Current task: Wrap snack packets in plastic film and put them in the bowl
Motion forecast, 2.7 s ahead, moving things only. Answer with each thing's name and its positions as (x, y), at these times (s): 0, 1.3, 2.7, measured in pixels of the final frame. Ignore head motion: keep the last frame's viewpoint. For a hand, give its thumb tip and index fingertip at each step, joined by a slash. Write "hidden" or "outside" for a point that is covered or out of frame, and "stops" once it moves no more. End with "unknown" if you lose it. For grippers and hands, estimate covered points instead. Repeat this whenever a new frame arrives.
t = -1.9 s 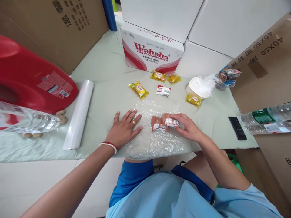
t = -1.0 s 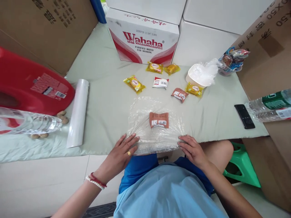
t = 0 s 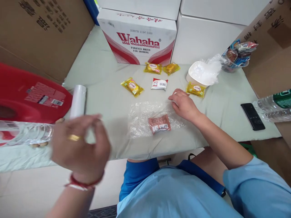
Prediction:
clear plastic film sheet: (156, 119) (159, 125) (155, 124)
left hand: (110, 128)/(108, 111) (142, 124)/(136, 124) (154, 131)/(150, 118)
right hand: (172, 103)/(167, 100) (159, 139)/(151, 135) (155, 126)/(157, 128)

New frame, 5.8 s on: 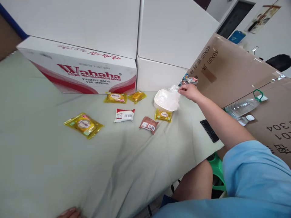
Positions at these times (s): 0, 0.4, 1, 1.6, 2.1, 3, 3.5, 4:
clear plastic film sheet: hidden hidden (141, 128) (119, 146) (114, 146) (122, 147) (126, 148) (124, 145)
crumpled plastic film piece: hidden hidden hidden (125, 149) (137, 155) (163, 117) (174, 101) (169, 97)
right hand: (179, 92)/(178, 93) (163, 98)/(164, 98) (151, 127)/(152, 126) (142, 137)/(145, 135) (141, 140)/(146, 137) unknown

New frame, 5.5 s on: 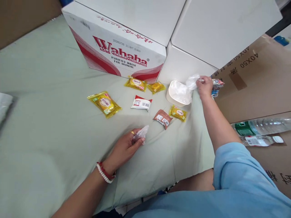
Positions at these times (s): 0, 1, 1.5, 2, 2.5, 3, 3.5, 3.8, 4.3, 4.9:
clear plastic film sheet: (141, 134) (136, 128) (143, 129) (144, 129) (142, 132) (140, 128) (141, 134) (135, 135) (137, 136) (138, 135)
left hand: (144, 138)/(145, 134) (141, 133)/(137, 133) (140, 132)/(135, 134) (145, 139)/(142, 136) (141, 137)/(137, 138) (136, 133)/(129, 121) (137, 134)/(137, 134) (123, 125)/(123, 127) (130, 130)/(127, 130) (125, 126)/(122, 132)

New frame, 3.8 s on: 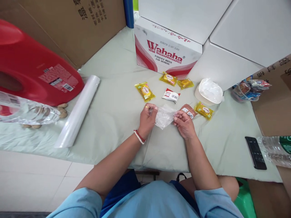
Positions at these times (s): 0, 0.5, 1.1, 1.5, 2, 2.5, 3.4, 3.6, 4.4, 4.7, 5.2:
clear plastic film sheet: (164, 117) (165, 119) (166, 118) (168, 121) (168, 122) (170, 119) (166, 122) (169, 118) (168, 118) (164, 117) (174, 124)
left hand: (157, 107)/(156, 109) (161, 112)/(158, 112) (159, 108)/(155, 112) (163, 114)/(165, 113) (162, 108)/(159, 114) (156, 105)/(159, 106) (163, 109)/(160, 117) (159, 105)/(159, 114) (158, 104)/(158, 113) (167, 114)/(160, 109) (164, 117)/(162, 110)
right hand: (174, 118)/(175, 114) (172, 120)/(174, 112) (178, 114)/(178, 114) (176, 115)/(175, 116) (183, 112)/(181, 117) (186, 112)/(184, 118) (171, 120)/(170, 115) (181, 120)/(180, 118) (174, 126)/(176, 115) (170, 119)/(166, 119) (201, 131)/(203, 128)

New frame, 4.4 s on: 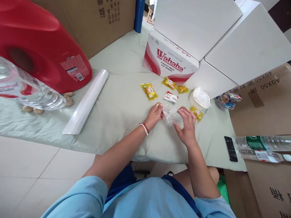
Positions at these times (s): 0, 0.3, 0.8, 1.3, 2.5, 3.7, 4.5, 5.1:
clear plastic film sheet: (170, 115) (166, 115) (176, 121) (173, 129) (176, 135) (173, 132) (171, 130) (170, 134)
left hand: (164, 102)/(161, 110) (170, 111)/(163, 108) (170, 113)/(166, 108) (165, 115)/(162, 107) (157, 128)/(152, 130) (151, 115)/(151, 123) (154, 119)/(156, 117) (153, 118)/(155, 115)
right hand: (175, 122)/(177, 113) (172, 117)/(168, 116) (195, 127)/(197, 125) (189, 139)/(191, 133) (181, 135)/(177, 140) (182, 126)/(181, 128) unknown

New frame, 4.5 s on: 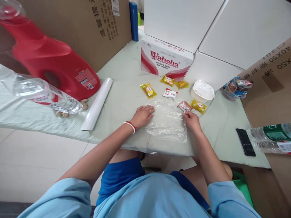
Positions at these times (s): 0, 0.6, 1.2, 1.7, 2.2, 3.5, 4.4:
brown snack packet: (185, 107) (185, 107) (185, 107) (185, 107) (184, 107) (161, 121) (161, 121)
clear plastic film sheet: (166, 121) (165, 125) (167, 126) (164, 124) (164, 124) (164, 124) (162, 127)
left hand: (154, 114)/(156, 113) (153, 113)/(156, 112) (153, 122)/(157, 112) (152, 123)/(154, 113) (145, 136)/(150, 116) (136, 135)/(145, 117) (140, 146)/(142, 141)

